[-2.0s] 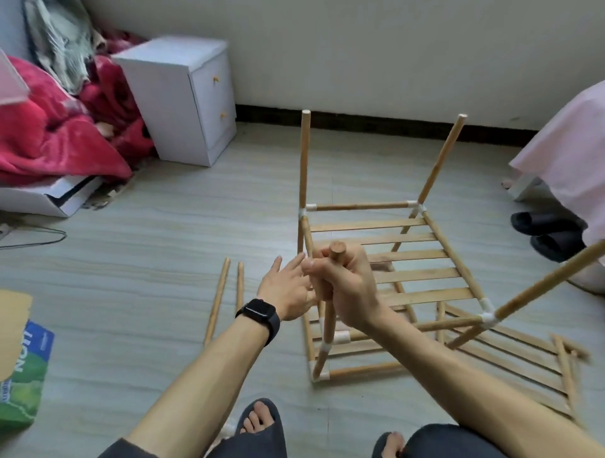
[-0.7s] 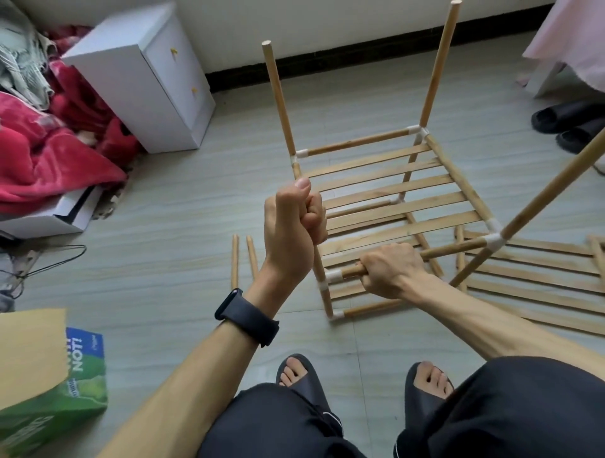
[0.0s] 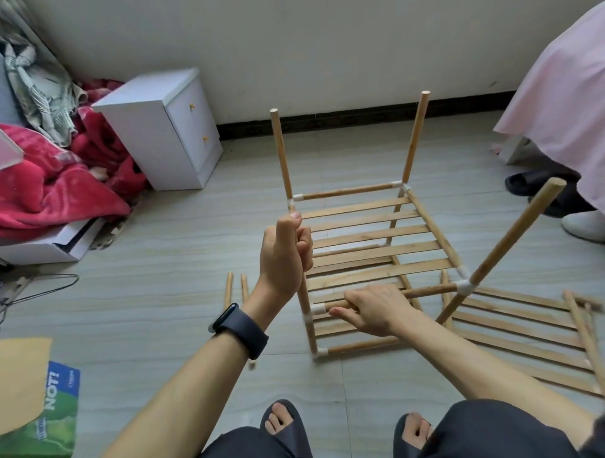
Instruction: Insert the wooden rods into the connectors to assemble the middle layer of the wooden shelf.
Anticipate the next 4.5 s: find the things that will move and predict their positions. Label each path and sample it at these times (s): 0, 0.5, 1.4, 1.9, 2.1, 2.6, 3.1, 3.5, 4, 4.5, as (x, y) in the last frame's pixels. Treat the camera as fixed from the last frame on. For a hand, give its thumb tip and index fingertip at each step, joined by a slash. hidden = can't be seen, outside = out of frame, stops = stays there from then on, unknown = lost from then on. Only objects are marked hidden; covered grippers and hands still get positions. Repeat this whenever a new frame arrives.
wooden post rod: (301, 274) (293, 261) (288, 257) (287, 251) stops
white plastic corner connector: hidden hidden hidden (237, 426) (237, 426) (239, 416) (238, 341) (238, 341) (246, 327) (225, 216)
left hand: (299, 215)/(300, 254) (295, 198)/(297, 241) (326, 174)/(317, 201) (238, 325)/(236, 321) (243, 398)/(244, 383) (233, 410)/(239, 408) (221, 392)/(217, 383) (236, 349)/(234, 326) (236, 322)/(239, 327) (201, 212)/(215, 225)
right hand: (330, 309)/(355, 308) (328, 302)/(347, 292) (320, 296)/(338, 260) (285, 294)/(292, 265) (279, 288)/(290, 268) (281, 290)/(289, 269) (283, 293)/(290, 268) (284, 292)/(296, 273) (282, 293)/(294, 276) (296, 312)/(295, 271)

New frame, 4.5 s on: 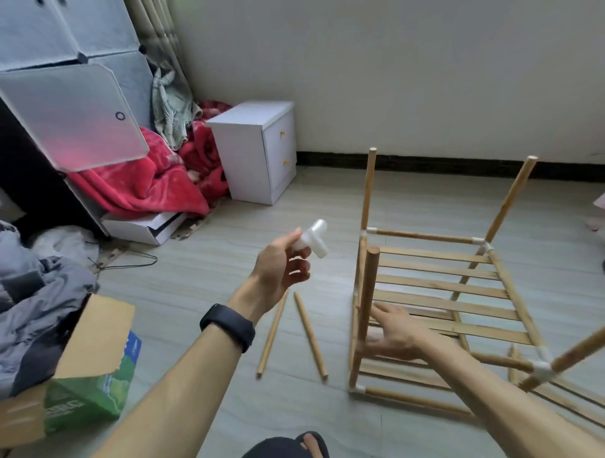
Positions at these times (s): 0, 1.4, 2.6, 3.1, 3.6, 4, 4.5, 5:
white plastic corner connector: (313, 238) (373, 231) (372, 234) stops
white plastic corner connector: hidden hidden hidden hidden outside outside outside (306, 265)
left hand: (300, 231)/(309, 244) (372, 217)/(387, 235) (364, 227)/(381, 241) (336, 229)/(354, 252) (227, 418)/(225, 419) outside outside (299, 265)/(300, 260)
right hand: (357, 344)/(359, 303) (398, 224)/(388, 223) (390, 231)/(385, 236) (375, 281)/(380, 268) (344, 329)/(345, 314) (343, 327)/(345, 310) (342, 327)/(345, 315) (346, 373)/(343, 345)

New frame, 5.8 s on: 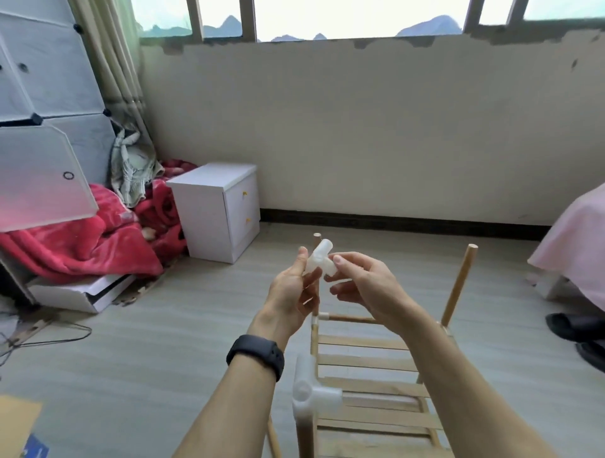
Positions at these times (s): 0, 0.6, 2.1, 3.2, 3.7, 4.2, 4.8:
white plastic corner connector: (310, 392) (310, 392) hidden (306, 356) (322, 322) (323, 326) (285, 304)
white plastic corner connector: (320, 258) (334, 231) (322, 232) (325, 213) stops
left hand: (305, 248)/(322, 266) (302, 240)/(305, 228) (312, 225)/(322, 238) (325, 331)/(332, 330) (329, 301)/(329, 299) (333, 284)/(336, 301) outside
right hand: (332, 260)/(324, 263) (339, 230)/(343, 221) (330, 230)/(322, 230) outside/(329, 405) (335, 419)/(325, 372) (336, 420)/(325, 373) (330, 400)/(317, 357)

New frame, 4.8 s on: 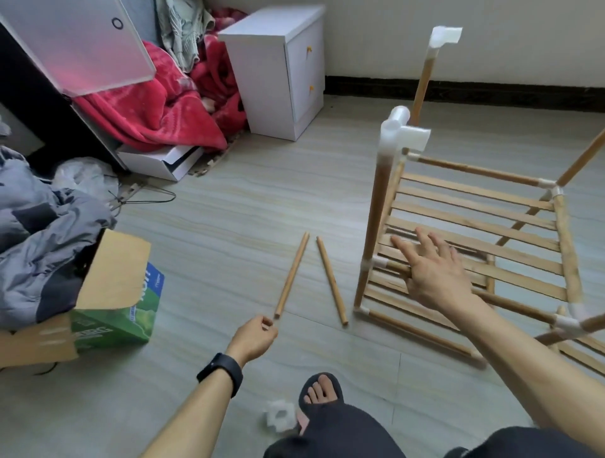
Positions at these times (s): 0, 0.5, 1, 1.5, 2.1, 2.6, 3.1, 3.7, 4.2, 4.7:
white plastic corner connector: (276, 414) (278, 413) (330, 295) outside outside outside outside outside outside hidden
left hand: (277, 327)/(273, 326) (268, 413)/(270, 407) (329, 286)/(329, 301) (586, 227)/(599, 180) outside outside outside outside outside outside
right hand: (405, 270)/(396, 229) (400, 264)/(396, 227) (385, 277)/(390, 241) outside/(578, 201) outside outside outside outside outside outside

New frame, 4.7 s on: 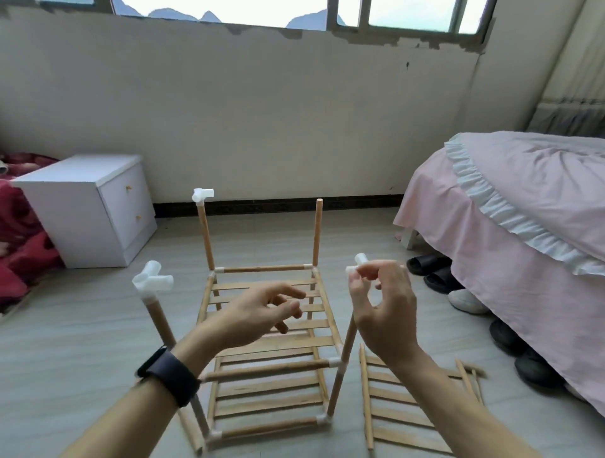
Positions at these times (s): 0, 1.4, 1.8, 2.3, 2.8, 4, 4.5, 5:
wooden slatted shelf frame: (269, 338) (269, 338) (269, 338) (267, 313) (263, 301) (263, 309) (277, 307) (277, 307)
wooden post rod: (164, 329) (164, 329) (164, 329) (162, 276) (175, 227) (205, 227) stops
white plastic corner connector: (359, 266) hidden (165, 267) stops
white plastic corner connector: hidden outside (166, 373) (177, 298) (196, 317) (211, 337) (308, 259) (341, 253)
left hand: (298, 303)/(306, 293) outside (205, 373)/(192, 360) (198, 295)/(187, 306) (224, 326)/(211, 318) (240, 326)/(240, 338) (313, 242)/(311, 269) (335, 235)/(336, 244)
right hand: (354, 272)/(357, 275) (221, 367)/(231, 344) (343, 350)/(365, 346) (315, 351)/(313, 356) (232, 368)/(224, 342) (266, 341)/(261, 329) (326, 268)/(319, 266) (354, 255)/(353, 248)

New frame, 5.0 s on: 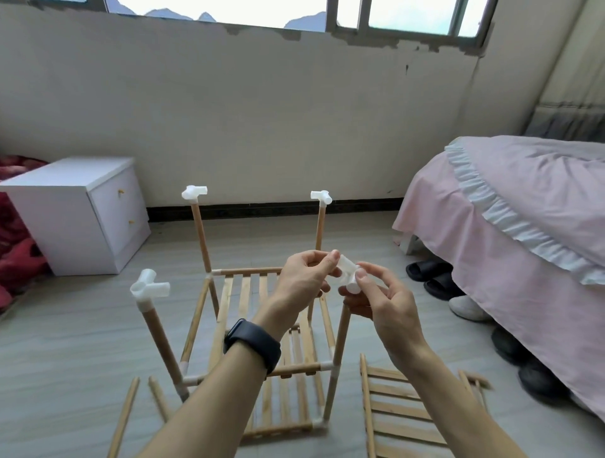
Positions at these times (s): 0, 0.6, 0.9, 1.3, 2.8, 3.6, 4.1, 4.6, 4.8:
wooden slatted shelf frame: (279, 335) (279, 335) (279, 335) (279, 335) (279, 335) (279, 335) (262, 331) (257, 340) (260, 347)
wooden post rod: (201, 236) (201, 236) (201, 236) (201, 236) (201, 236) (201, 236) (190, 242) (161, 264) (152, 291)
white plastic corner connector: (348, 273) (381, 260) (383, 266) (386, 265) (384, 287) (382, 285) (338, 278) stops
left hand: (338, 249)/(338, 257) (351, 260)/(350, 256) (345, 259)/(345, 255) (340, 265)/(340, 259) (341, 272)/(339, 268) (329, 280)/(333, 268) (170, 273)/(175, 266) (232, 290)/(246, 278) (278, 297)/(286, 268)
right hand: (359, 271)/(357, 262) (375, 261)/(369, 262) (367, 272)/(364, 263) (348, 285)/(349, 269) (345, 287)/(346, 288) (351, 287)/(354, 281) (346, 296)/(350, 298) (316, 326)/(333, 307) (251, 427)/(266, 380)

